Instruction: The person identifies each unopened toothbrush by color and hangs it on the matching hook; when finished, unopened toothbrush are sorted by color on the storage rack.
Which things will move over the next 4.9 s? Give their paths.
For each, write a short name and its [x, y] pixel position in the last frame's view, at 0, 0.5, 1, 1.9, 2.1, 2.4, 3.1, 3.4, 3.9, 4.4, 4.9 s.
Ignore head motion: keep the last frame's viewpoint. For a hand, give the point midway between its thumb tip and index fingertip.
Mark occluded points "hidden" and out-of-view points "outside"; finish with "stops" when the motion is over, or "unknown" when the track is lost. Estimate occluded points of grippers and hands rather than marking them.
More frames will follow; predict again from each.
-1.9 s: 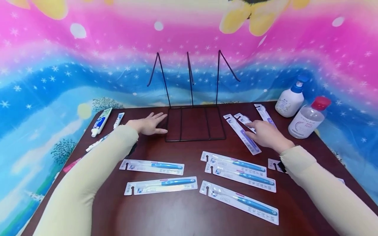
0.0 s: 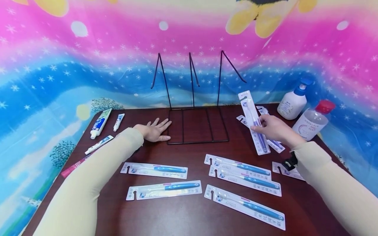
packaged purple toothbrush: [254, 123] [258, 112] [247, 107] [231, 89] [226, 85] [224, 81] stops
packaged purple toothbrush: [269, 138] [269, 138] [269, 138] [269, 138] [269, 138] [269, 138] [269, 138] [269, 138] [269, 138] [269, 138] [261, 133]
right hand: [250, 127] [253, 121] [243, 116] [227, 97] [222, 91] [219, 86] [218, 84] [218, 85] [236, 100] [249, 127] [252, 130]

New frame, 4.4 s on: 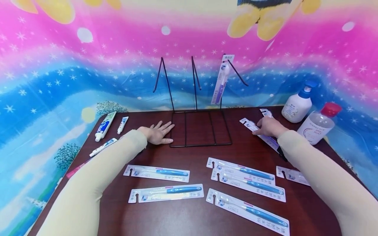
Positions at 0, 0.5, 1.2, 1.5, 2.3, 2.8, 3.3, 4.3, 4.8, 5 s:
packaged purple toothbrush: [264, 137] [262, 136] [265, 121] [264, 110] [249, 108] [243, 104] [233, 91] [229, 88] stops
right hand: [252, 130] [255, 133] [257, 121] [257, 111] [241, 109] [235, 104] [227, 90] [223, 91] [227, 92] [236, 96]

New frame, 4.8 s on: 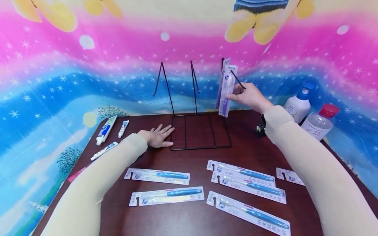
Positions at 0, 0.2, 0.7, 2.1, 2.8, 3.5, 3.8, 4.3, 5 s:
packaged purple toothbrush: [278, 136] [278, 136] [278, 136] [280, 124] [266, 109] [251, 114] [247, 113] [239, 104] [236, 100]
right hand: [226, 95] [234, 98] [267, 123] [274, 124] [259, 117] [245, 122] [241, 119] [233, 109] [230, 105]

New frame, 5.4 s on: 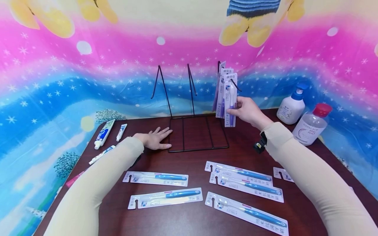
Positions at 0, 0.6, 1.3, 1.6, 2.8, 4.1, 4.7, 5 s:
packaged blue toothbrush: [285, 175] [285, 175] [285, 175] [285, 175] [311, 181] [234, 133] [202, 119] [201, 115]
right hand: [224, 107] [223, 106] [224, 108] [225, 109] [292, 173] [227, 131] [196, 115] [195, 112]

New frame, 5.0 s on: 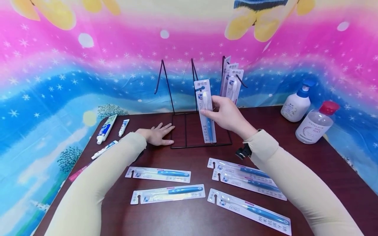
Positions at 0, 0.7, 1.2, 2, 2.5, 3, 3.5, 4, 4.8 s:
packaged blue toothbrush: [206, 112] [200, 96] [198, 88] [192, 87] stops
packaged blue toothbrush: [241, 170] [241, 170] [241, 170] [241, 170] [241, 170] [241, 170] [241, 170] [242, 171] [232, 147]
right hand: [198, 109] [193, 92] [192, 85] [190, 87] [198, 107] [222, 150] [241, 167] [242, 170] [238, 152]

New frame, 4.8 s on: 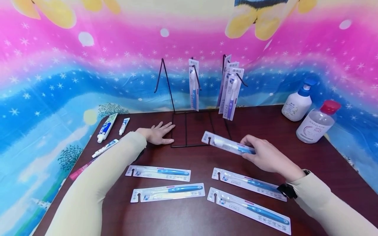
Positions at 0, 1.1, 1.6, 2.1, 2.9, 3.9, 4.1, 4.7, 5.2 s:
packaged blue toothbrush: [232, 146] [210, 116] [208, 111] [201, 100] [196, 93] stops
right hand: [238, 151] [209, 125] [206, 118] [198, 106] [191, 97] [192, 98] [197, 104] [230, 165] [244, 181]

